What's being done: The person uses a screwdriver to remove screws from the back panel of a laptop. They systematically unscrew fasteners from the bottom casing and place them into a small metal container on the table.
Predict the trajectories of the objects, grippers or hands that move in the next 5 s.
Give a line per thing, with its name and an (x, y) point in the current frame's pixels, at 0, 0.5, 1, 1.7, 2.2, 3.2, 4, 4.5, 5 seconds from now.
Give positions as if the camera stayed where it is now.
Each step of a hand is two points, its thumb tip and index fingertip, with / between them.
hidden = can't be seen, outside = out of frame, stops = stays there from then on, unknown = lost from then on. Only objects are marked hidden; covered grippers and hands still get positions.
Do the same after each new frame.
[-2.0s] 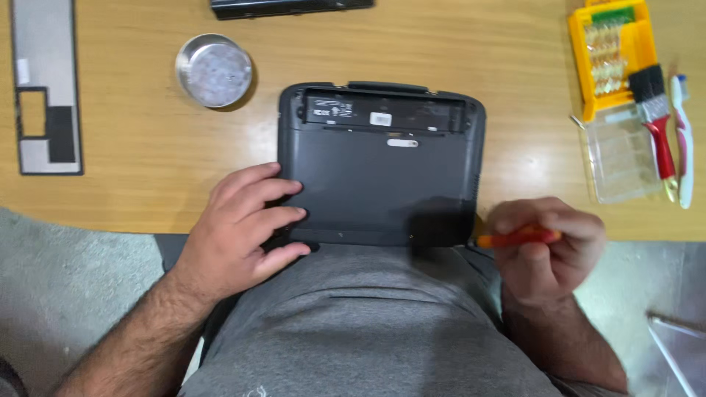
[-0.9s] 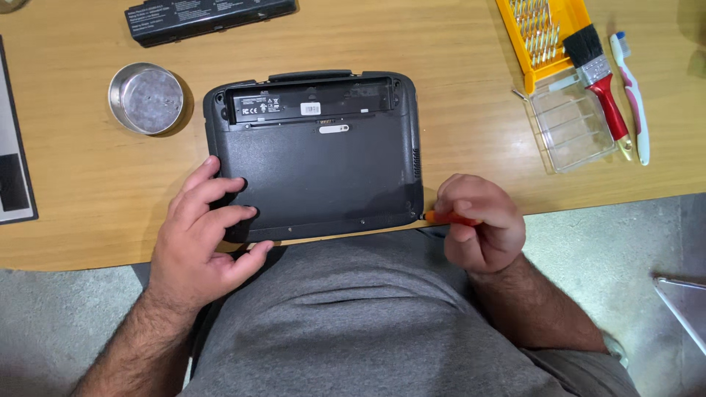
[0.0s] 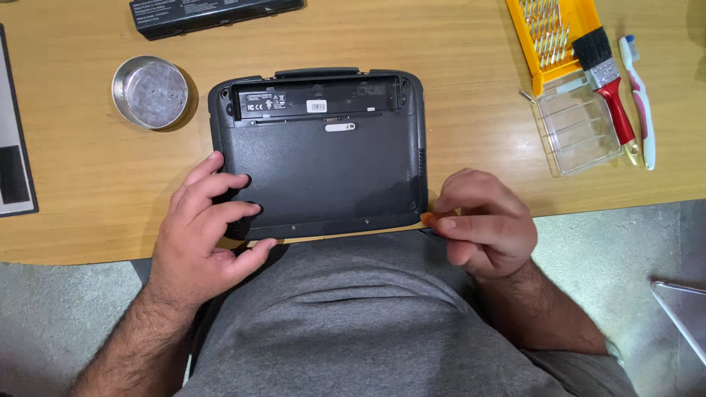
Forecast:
red and orange screwdriver: (434, 222) hidden hidden hidden (450, 226) (440, 223) (434, 225) (439, 226) (434, 224)
left hand: (274, 236)/(252, 210) (275, 237)/(253, 212) (274, 237)/(253, 211) (361, 256)/(363, 219) (445, 228)/(446, 220) (439, 227)/(436, 213) (437, 225)/(428, 217) (435, 225)/(429, 220) (439, 228)/(437, 215)
right hand: (454, 254)/(440, 225) (453, 235)/(426, 233) (461, 226)/(442, 228) (458, 233)/(432, 228) (469, 231)/(443, 218) (443, 241)/(446, 217) (453, 234)/(434, 218) (454, 230)/(436, 219) (445, 230)/(435, 220)

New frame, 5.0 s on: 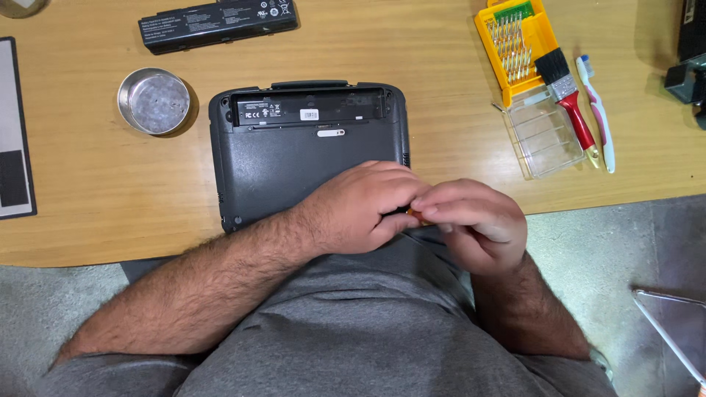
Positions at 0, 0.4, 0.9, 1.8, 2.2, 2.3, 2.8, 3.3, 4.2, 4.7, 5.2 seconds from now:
red and orange screwdriver: (419, 216) (417, 214) (417, 214) (426, 216) (426, 214) (430, 213) (461, 208) (470, 210) (446, 207) (364, 222) (348, 222)
left hand: (424, 221)/(422, 209) (424, 223)/(415, 207) (421, 217)/(417, 207) (401, 187)/(418, 186) (401, 188)/(420, 186) (401, 187)/(420, 187) (413, 218)/(423, 195) (381, 182)/(374, 182) (198, 125)/(190, 112) (328, 231)/(332, 211) (323, 225)/(332, 208)
right hand: (429, 220)/(420, 211) (420, 229)/(424, 214) (422, 226)/(422, 210) (438, 219)/(433, 207) (437, 220)/(432, 208) (446, 222)/(439, 209) (498, 224)/(496, 209) (516, 225)/(523, 210) (484, 216)/(489, 203) (384, 240)/(373, 227) (362, 240)/(347, 227)

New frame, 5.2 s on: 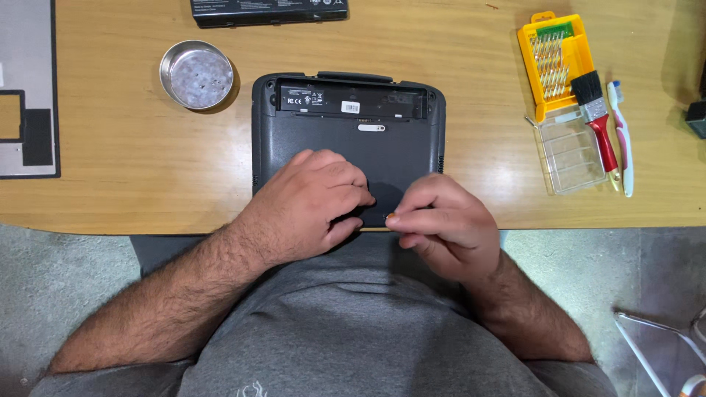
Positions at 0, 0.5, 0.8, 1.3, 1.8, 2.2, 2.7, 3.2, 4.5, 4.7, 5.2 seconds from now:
left hand: (356, 219)/(368, 203) (364, 223)/(372, 199) (399, 233)/(389, 218) (411, 235)/(397, 213) (404, 234)/(392, 232) (405, 231)/(389, 220) (397, 228)/(385, 226) (405, 237)/(389, 230) (405, 226)/(394, 217) (403, 230)/(401, 227) (407, 231)/(398, 221)
right hand: (404, 237)/(390, 223) (410, 241)/(385, 243) (412, 228)/(390, 229) (410, 252)/(407, 218) (404, 239)/(390, 234) (392, 250)/(394, 230) (416, 237)/(393, 232) (403, 249)/(389, 241) (405, 242)/(401, 226) (414, 236)/(401, 226) (405, 240)/(403, 225)

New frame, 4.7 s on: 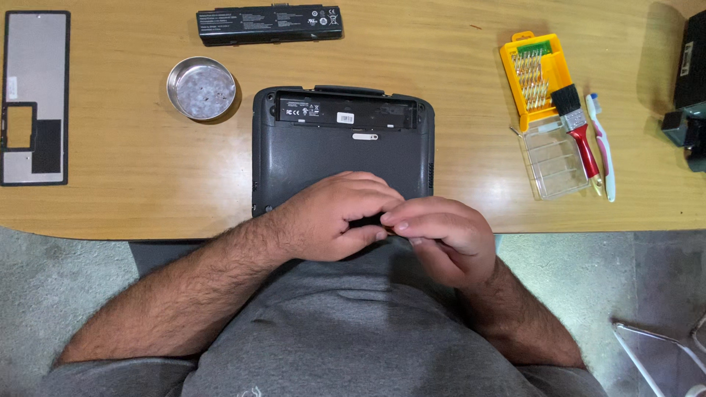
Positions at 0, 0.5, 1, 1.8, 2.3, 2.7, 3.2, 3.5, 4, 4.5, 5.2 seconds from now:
red and orange screwdriver: (390, 229) (388, 222) (388, 221) (388, 221) (405, 220) (394, 219) (393, 223) (389, 221) (389, 222) (405, 224) (405, 217)
left hand: (396, 231)/(394, 227) (400, 233)/(391, 223) (399, 230)/(387, 221) (400, 231)/(395, 214) (372, 204)/(382, 196) (368, 213)/(379, 203) (367, 214)/(380, 204) (367, 217)/(378, 206) (367, 218)/(378, 205) (382, 226)/(376, 220) (378, 225)/(377, 215)
right hand: (406, 235)/(393, 225) (398, 240)/(396, 226) (395, 246)/(387, 226) (396, 232)/(389, 215) (422, 227)/(417, 213) (404, 228)/(399, 217) (403, 232)/(399, 221) (399, 230)/(393, 217) (402, 230)/(395, 220) (426, 235)/(422, 224) (429, 226)/(428, 210)

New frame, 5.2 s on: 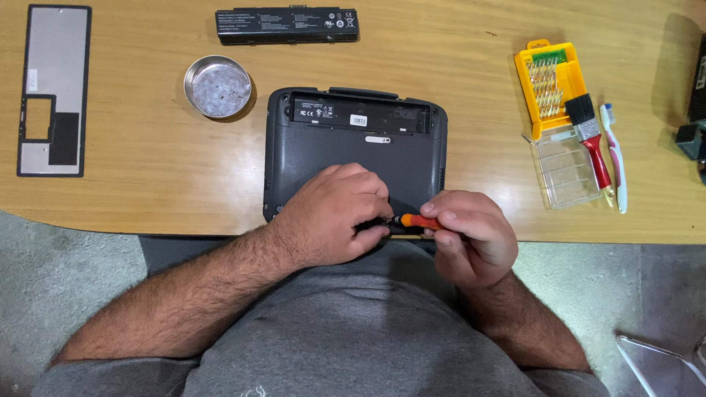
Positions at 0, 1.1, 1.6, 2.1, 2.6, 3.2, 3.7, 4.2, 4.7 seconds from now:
red and orange screwdriver: (418, 222) (438, 217) (346, 224) (340, 224) (333, 224) (331, 222) (329, 220) (328, 226) (327, 232)
left hand: (389, 229)/(389, 218) (212, 95)/(212, 75) (297, 232)/(298, 204) (302, 227)/(299, 204) (304, 229)/(300, 204) (314, 221)/(326, 215) (308, 211)/(325, 208) (324, 226)/(334, 213) (338, 232)/(325, 216)
right hand: (443, 232)/(442, 215) (462, 229)/(466, 211) (358, 238)/(348, 218) (322, 245)/(320, 223) (322, 244)/(334, 213) (323, 244)/(318, 229) (331, 242)/(339, 212) (315, 234)/(309, 225) (322, 247)/(309, 227)

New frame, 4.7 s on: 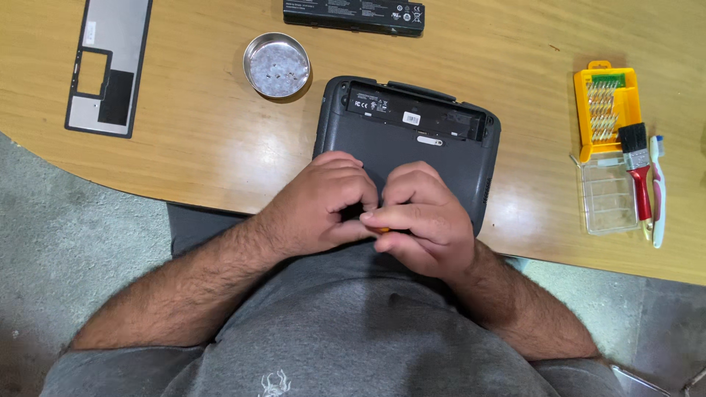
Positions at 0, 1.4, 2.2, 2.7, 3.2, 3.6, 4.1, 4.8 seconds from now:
red and orange screwdriver: (378, 228) hidden (369, 223) (370, 220) (372, 216) (378, 211) (389, 214) (411, 215)
left hand: (385, 229)/(372, 211) (385, 229)/(373, 216) (383, 223)/(361, 211) (380, 222)/(378, 216) (372, 214)/(375, 209) (380, 224)/(375, 210) (363, 210)/(372, 195) (366, 200)/(361, 200)
right hand: (377, 243)/(365, 221) (377, 230)/(364, 216) (366, 256)/(368, 215) (388, 223)/(368, 221) (392, 213)/(369, 210) (364, 234)/(360, 223) (402, 224)/(396, 214) (432, 227)/(436, 221)

